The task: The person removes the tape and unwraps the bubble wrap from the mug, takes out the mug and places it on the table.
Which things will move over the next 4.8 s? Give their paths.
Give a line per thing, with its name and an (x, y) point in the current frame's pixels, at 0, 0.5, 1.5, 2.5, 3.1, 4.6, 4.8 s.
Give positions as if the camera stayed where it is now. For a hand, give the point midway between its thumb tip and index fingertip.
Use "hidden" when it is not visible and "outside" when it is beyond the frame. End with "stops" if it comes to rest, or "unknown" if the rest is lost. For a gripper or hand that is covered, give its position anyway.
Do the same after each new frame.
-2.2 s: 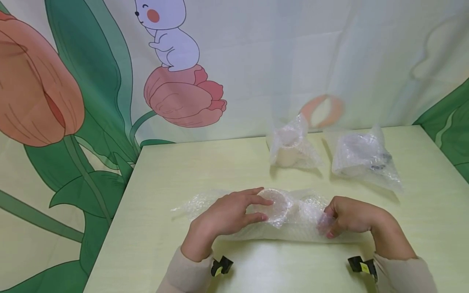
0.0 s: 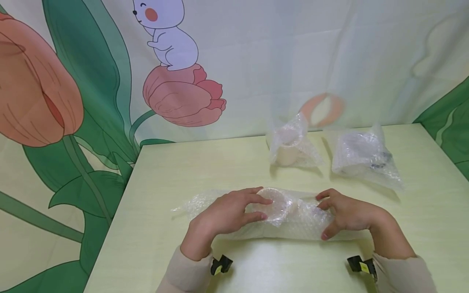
right hand: (304, 213) (305, 214) (302, 215) (312, 219) (318, 227) (323, 221) (324, 218)

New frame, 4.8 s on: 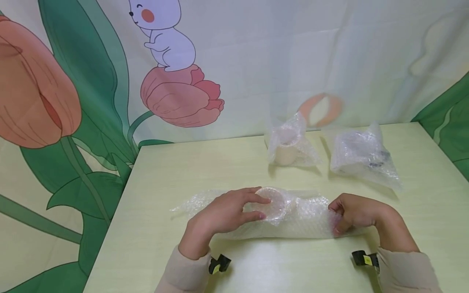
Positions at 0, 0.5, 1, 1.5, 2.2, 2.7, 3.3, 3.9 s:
right hand: (322, 218) (324, 217) (322, 219) (319, 221) (319, 223) (321, 221) (311, 216) (298, 206)

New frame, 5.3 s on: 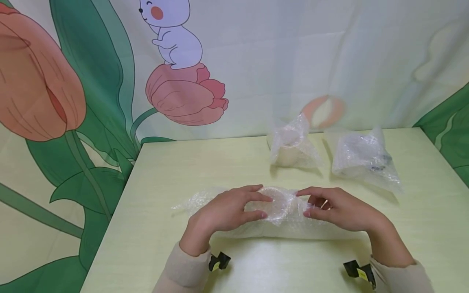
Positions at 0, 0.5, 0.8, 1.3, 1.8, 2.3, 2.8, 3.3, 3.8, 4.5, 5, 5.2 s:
clear bubble wrap sheet: (274, 215) (274, 215) (274, 215) (273, 214) (271, 213) (271, 211) (271, 210) (270, 208) stops
left hand: (259, 201) (260, 197) (261, 198) (256, 189) (252, 185) (246, 181) (241, 175) (237, 171) (230, 178) (235, 196) (226, 203) (226, 206)
right hand: (287, 199) (286, 198) (285, 197) (283, 194) (281, 193) (280, 191) (282, 191) (283, 190) (285, 191) (287, 193) (284, 195) (283, 195)

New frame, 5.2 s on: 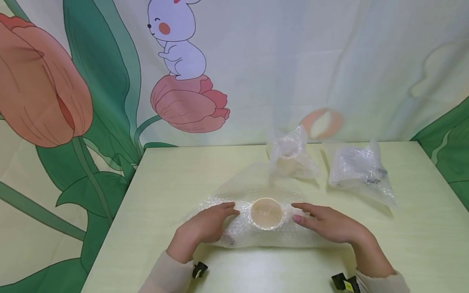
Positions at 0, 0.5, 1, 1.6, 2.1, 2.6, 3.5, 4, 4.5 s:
clear bubble wrap sheet: (267, 214) (262, 214) (259, 216) (257, 219) stops
left hand: (224, 212) (221, 222) (222, 232) (226, 235) (228, 225) (240, 227) (255, 219) (258, 222) (263, 223)
right hand: (281, 203) (278, 201) (278, 199) (278, 202) (279, 202) (282, 205) (279, 206) (280, 207) (276, 212)

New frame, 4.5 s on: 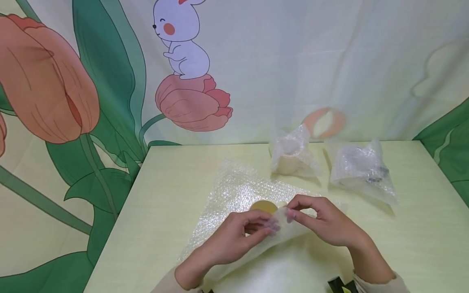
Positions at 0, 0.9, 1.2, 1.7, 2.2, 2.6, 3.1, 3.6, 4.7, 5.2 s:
clear bubble wrap sheet: (256, 218) (256, 219) (256, 219) (255, 221) (259, 227) (261, 230) (263, 233) stops
left hand: (265, 219) (268, 221) (268, 222) (268, 223) (253, 213) (228, 201) (226, 206) (230, 209) (229, 212) (228, 215)
right hand: (278, 208) (278, 213) (279, 215) (278, 217) (279, 225) (286, 242) (291, 254) (289, 234) (288, 241) (289, 235)

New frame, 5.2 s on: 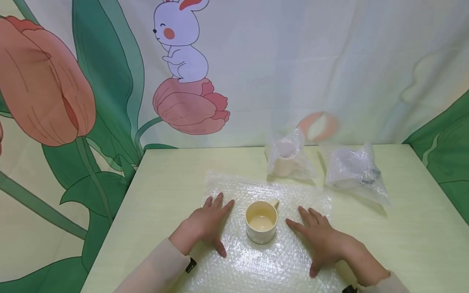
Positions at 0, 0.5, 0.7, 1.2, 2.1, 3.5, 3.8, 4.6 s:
clear bubble wrap sheet: (261, 235) (263, 235) (264, 235) (273, 234) stops
cream yellow mug: (261, 222) (262, 222) (263, 221) (271, 219) stops
left hand: (225, 218) (226, 221) (226, 221) (233, 220) (234, 217) (233, 222) (233, 220) (251, 215)
right hand: (286, 236) (284, 225) (285, 222) (294, 210) (298, 215) (297, 217) (298, 213) (283, 214)

